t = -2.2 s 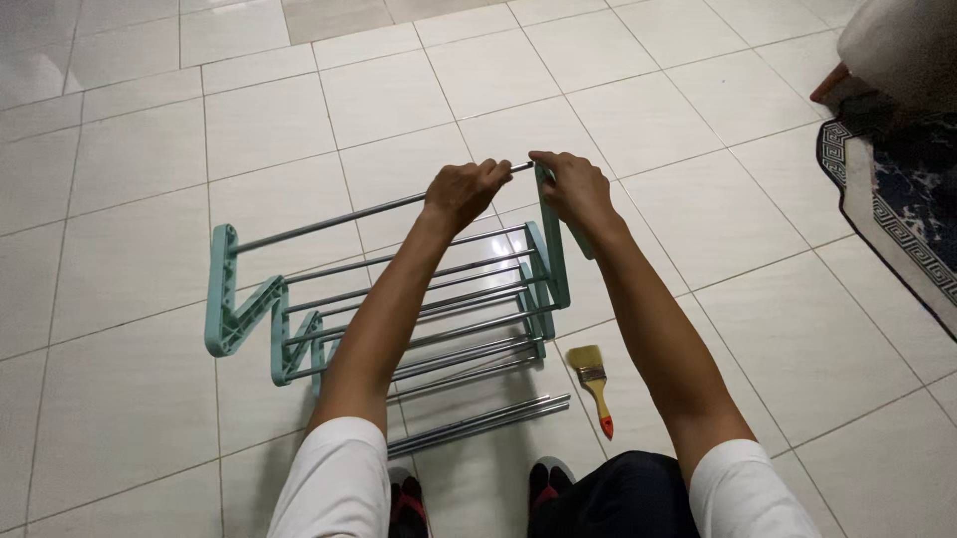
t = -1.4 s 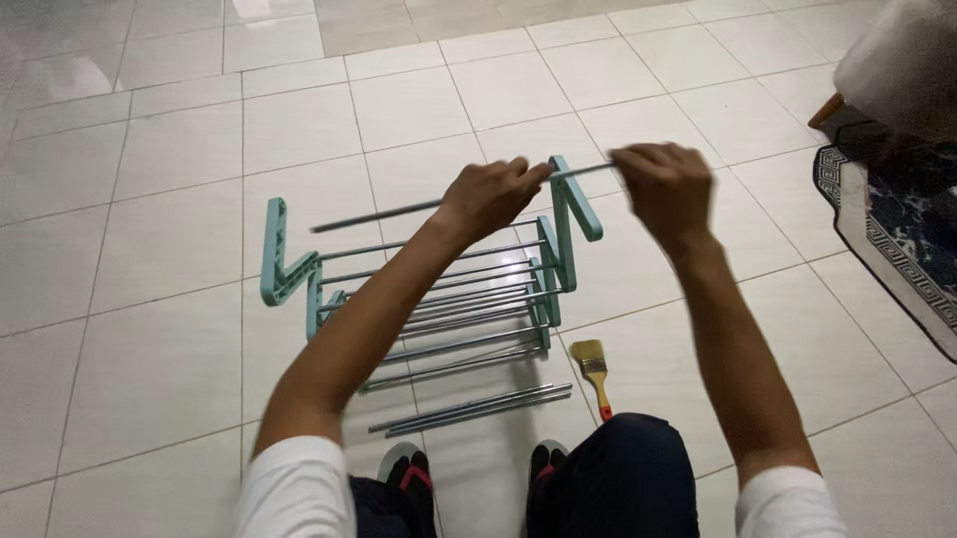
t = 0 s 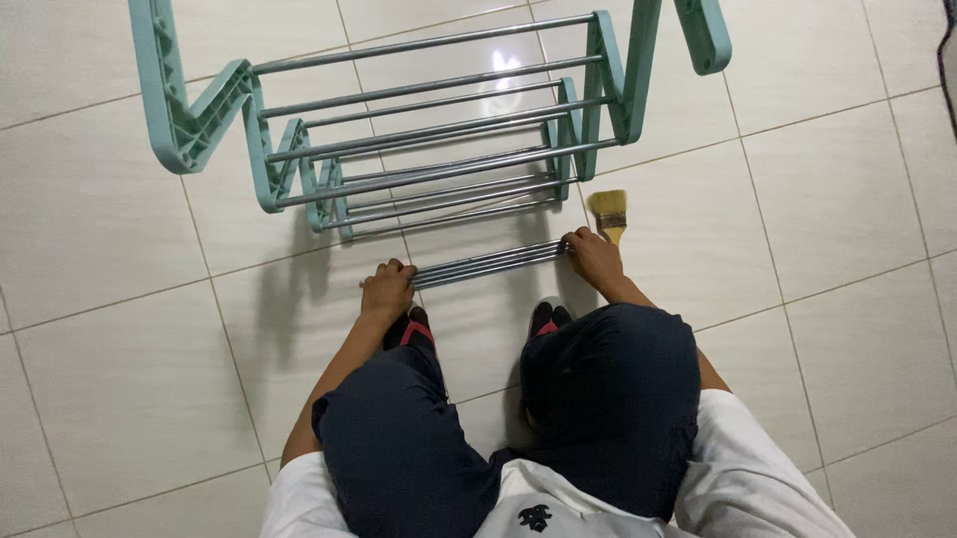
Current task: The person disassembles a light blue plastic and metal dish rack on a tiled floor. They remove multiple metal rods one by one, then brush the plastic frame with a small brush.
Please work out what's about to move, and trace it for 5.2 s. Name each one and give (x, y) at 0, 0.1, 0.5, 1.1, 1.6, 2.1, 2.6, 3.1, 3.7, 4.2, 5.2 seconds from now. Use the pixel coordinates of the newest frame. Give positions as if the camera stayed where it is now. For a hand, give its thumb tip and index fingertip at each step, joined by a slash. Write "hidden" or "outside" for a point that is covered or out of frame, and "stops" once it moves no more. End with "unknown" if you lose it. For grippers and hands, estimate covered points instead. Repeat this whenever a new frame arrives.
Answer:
light blue zigzag plastic rack frame: (426, 120) (426, 120) (426, 120) (426, 120) (428, 102) (432, 100) (439, 106) (427, 91) (436, 96) (442, 107) (447, 97)
silver metal rod: (447, 172) (447, 172) (447, 172) (447, 172) (449, 156) (449, 148) (453, 153) (441, 147) (453, 159) (450, 160) (452, 139)
left hand: (409, 288)/(412, 274) (410, 289)/(411, 274) (395, 251)/(391, 249) (305, 170)/(286, 143) (301, 186)/(277, 143) (281, 177)/(277, 148) (285, 182)/(284, 158) (275, 177)/(262, 139) (487, 140)/(486, 126) (588, 139)/(586, 129) (587, 134)/(590, 127)
right hand: (571, 250)/(565, 243) (572, 253)/(567, 243) (564, 226)/(563, 218) (412, 157)/(409, 136) (312, 183)/(295, 155) (297, 180)/(289, 159) (298, 178)/(296, 170) (344, 178)/(321, 148) (613, 144)/(618, 106) (618, 145)/(615, 113) (620, 135)/(625, 122)

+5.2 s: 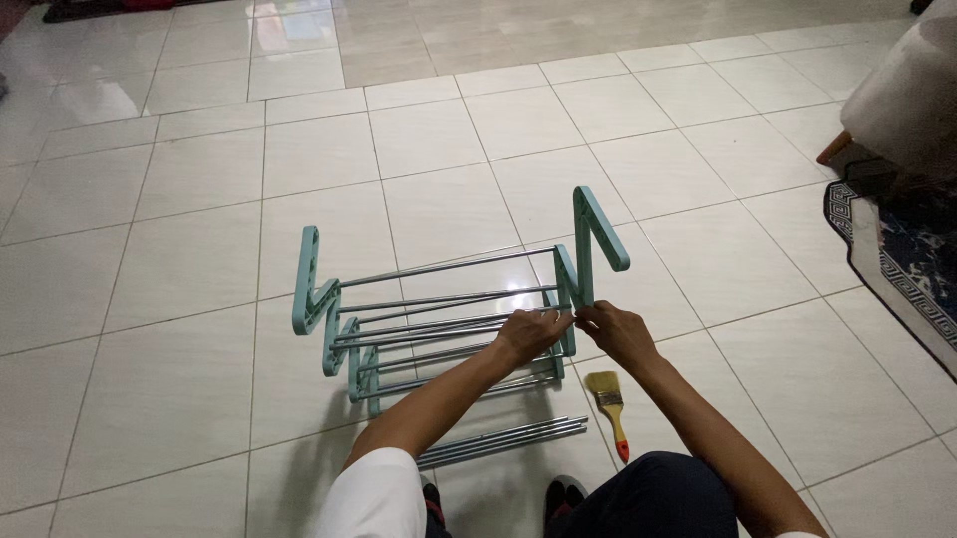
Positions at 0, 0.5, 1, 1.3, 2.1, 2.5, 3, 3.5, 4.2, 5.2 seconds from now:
silver metal rod: (455, 330) (455, 334) (456, 333) (457, 334) (466, 342) (482, 355) (478, 433) (483, 439) (484, 449) hidden
silver metal rod: (453, 321) (453, 321) (453, 321) (453, 321) (453, 321) (453, 321) (453, 321) (453, 321) (453, 321) (453, 292)
bundle of silver metal rods: (496, 441) (496, 441) (496, 441) (496, 441) (496, 441) (496, 441) (496, 441) (484, 445) (483, 455) (470, 434)
left hand: (556, 325)/(558, 320) (561, 325)/(553, 317) (558, 324)/(562, 312) (558, 323)/(558, 311) (555, 333)/(566, 317) (523, 359)/(535, 343) (450, 448)/(452, 440) (445, 470)/(447, 444) (438, 473)/(448, 447) (341, 337)/(346, 301)
right hand: (579, 324)/(582, 315) (578, 321)/(579, 312) (578, 322)/(584, 315) (576, 320)/(582, 312) (579, 328)/(584, 314) (611, 342)/(615, 329) (555, 419)/(545, 416) (531, 428)/(519, 415) (523, 447)/(513, 423) (413, 305)/(409, 296)

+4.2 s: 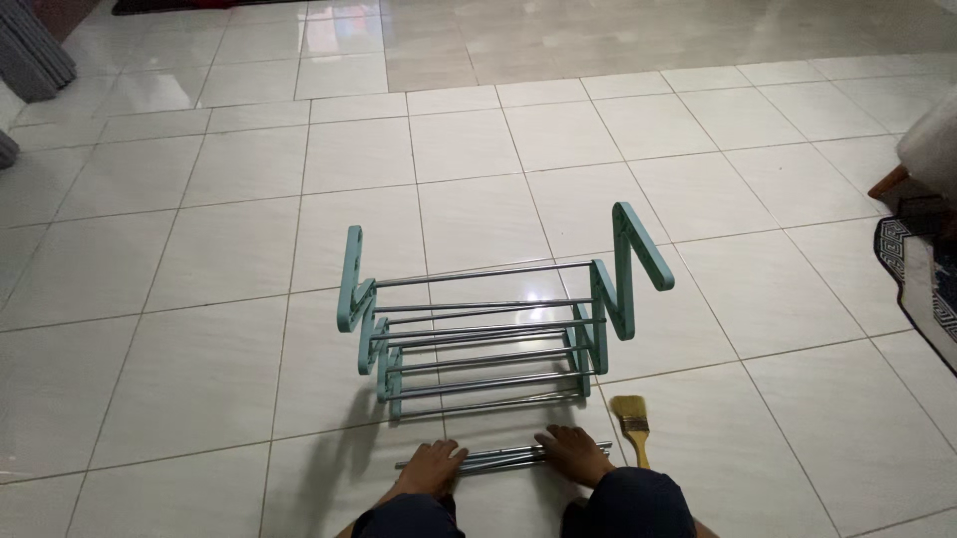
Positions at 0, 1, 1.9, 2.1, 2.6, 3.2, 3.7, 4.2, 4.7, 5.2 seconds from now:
light blue zigzag plastic rack frame: (487, 317) (480, 292) (479, 289) (484, 291) (476, 304) stops
silver metal rod: (487, 329) (487, 294) (487, 295) (491, 299) (470, 311) (437, 346) (497, 438) (500, 456) (501, 452) hidden
bundle of silver metal rods: (502, 460) (496, 438) (496, 438) (496, 438) (496, 438) (496, 438) (501, 444) (501, 457) (503, 452) (495, 445)
left hand: (455, 474)/(466, 448) (377, 330)/(385, 295) (366, 317)/(363, 296) (367, 320)/(361, 304) (361, 332)/(344, 310) (317, 370)/(312, 362) (409, 458)/(414, 444) (413, 471)/(416, 464) (429, 474)/(421, 463) (442, 436)/(442, 420)
right hand: (543, 456)/(534, 431) (447, 305)/(444, 295) (460, 302)/(460, 298) (471, 304)/(473, 301) (443, 319)/(443, 313) (541, 333)/(524, 320) (584, 418)/(577, 412) (584, 443)/(578, 436) (583, 451)/(579, 437) (562, 424)/(560, 411)

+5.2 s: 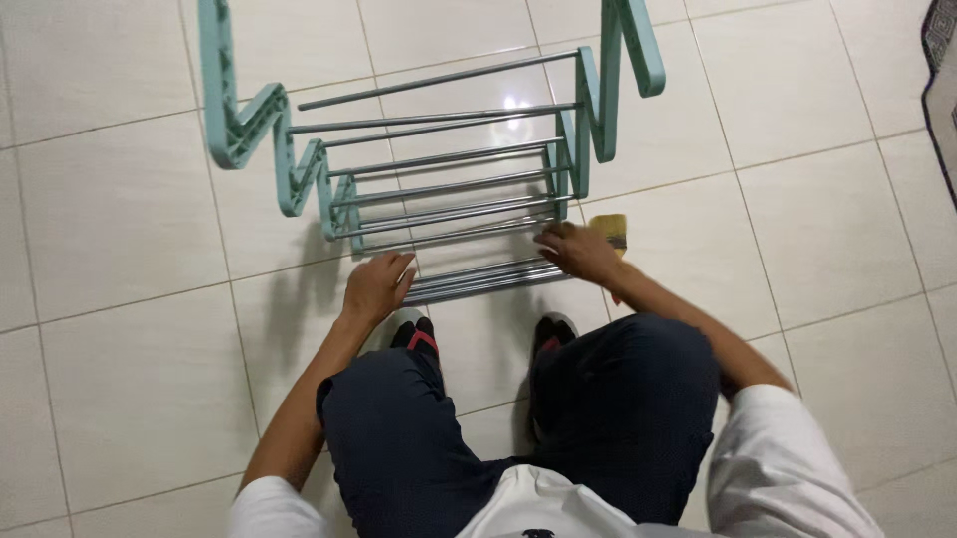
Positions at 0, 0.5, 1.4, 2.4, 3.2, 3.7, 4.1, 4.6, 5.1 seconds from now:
light blue zigzag plastic rack frame: (437, 140) (451, 111) (431, 129) stops
silver metal rod: (432, 118) (436, 99) (414, 110) (392, 230) (380, 241) (433, 223) (487, 261) (475, 266) hidden
left hand: (412, 274)/(411, 257) (317, 140)/(316, 122) (286, 132)/(280, 116) (323, 214)/(295, 183) (344, 225)/(351, 198) (340, 223)/(347, 212) (378, 261)/(381, 253) (399, 302)/(396, 275) (426, 273)/(427, 252)
right hand: (541, 253)/(538, 239) (412, 130)/(408, 110) (294, 131)/(290, 123) (265, 237)/(236, 222) (339, 260)/(291, 209) (504, 196)/(487, 181) (533, 246)/(527, 236) (520, 269)/(506, 256) (518, 256)/(511, 240)

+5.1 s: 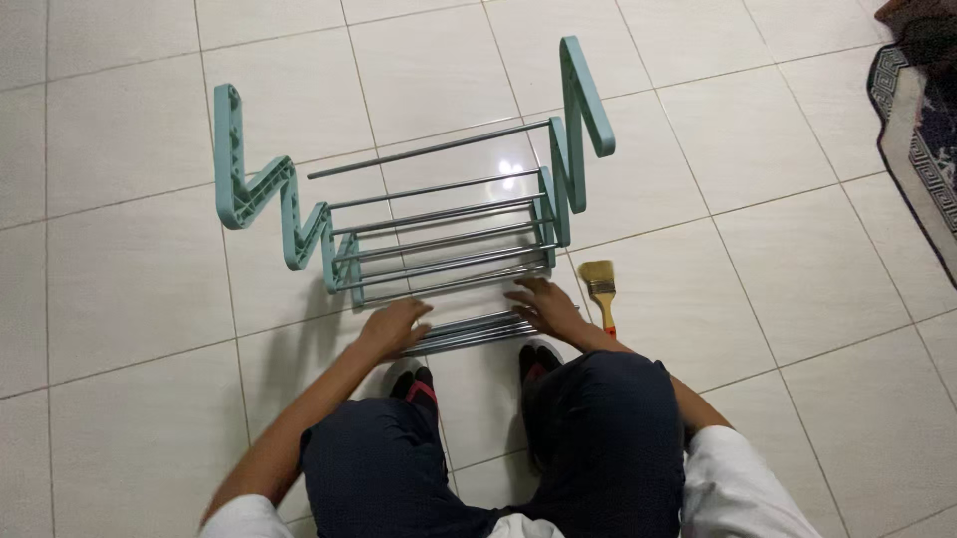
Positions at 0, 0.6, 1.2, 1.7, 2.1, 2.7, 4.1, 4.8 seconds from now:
light blue zigzag plastic rack frame: (428, 197) (428, 197) (429, 169) (430, 173) (434, 184) (431, 201) stops
silver metal rod: (429, 149) (422, 137) (419, 122) (426, 125) (476, 67) (421, 287) (478, 332) hidden
left hand: (428, 328)/(429, 308) (467, 146)/(481, 115) (474, 128)/(483, 119) (474, 128)/(486, 110) (490, 67)/(505, 48) (502, 285)/(523, 270) (428, 365)/(426, 340) (379, 280)/(375, 269)
right hand: (518, 311)/(509, 294) (594, 127)/(594, 114) (558, 124)/(554, 96) (562, 119)/(564, 103) (629, 116)/(620, 107) (558, 288)/(558, 260) (542, 339)/(528, 320) (510, 247)/(498, 231)

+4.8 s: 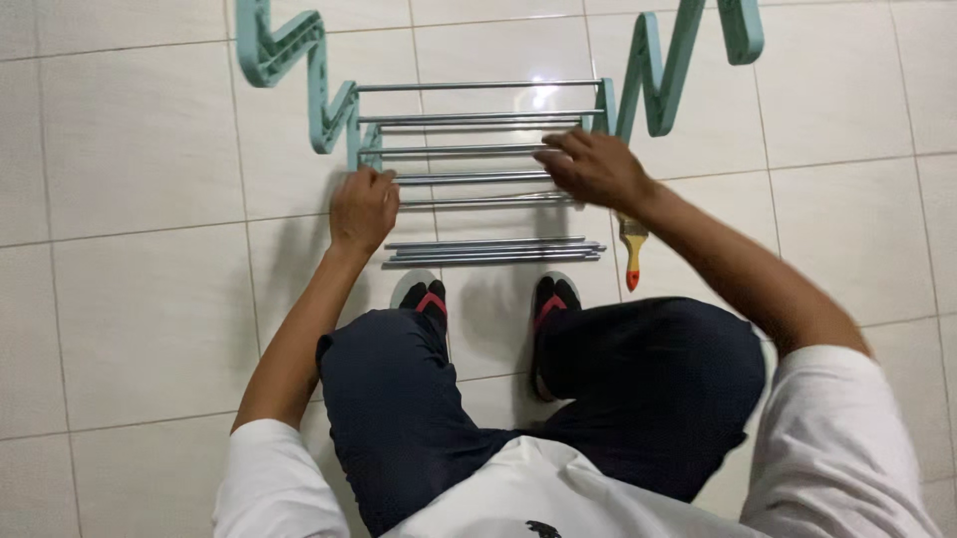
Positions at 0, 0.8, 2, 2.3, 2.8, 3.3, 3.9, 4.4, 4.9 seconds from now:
light blue zigzag plastic rack frame: (481, 108) (471, 98) (484, 110) (475, 108) (474, 107) (473, 106) (468, 87) (476, 80) (470, 96)
silver metal rod: (487, 176) (482, 176) (488, 168) (485, 180) (482, 182) (476, 178) (486, 163) (467, 153) (469, 209)
left hand: (396, 191)/(392, 179) (365, 189)/(361, 176) (370, 193)/(363, 183) (372, 193)/(365, 176) (367, 193)/(362, 184) (420, 185)/(421, 171) (484, 174)/(477, 164) (468, 165)/(463, 158) (468, 222)/(466, 212)
right hand: (548, 174)/(538, 152) (379, 192)/(378, 182) (384, 189)/(388, 181) (389, 194)/(393, 184) (455, 193)/(449, 178) (613, 198)/(592, 179) (606, 155)/(610, 130) (620, 143)/(620, 118) (604, 154)/(606, 127)

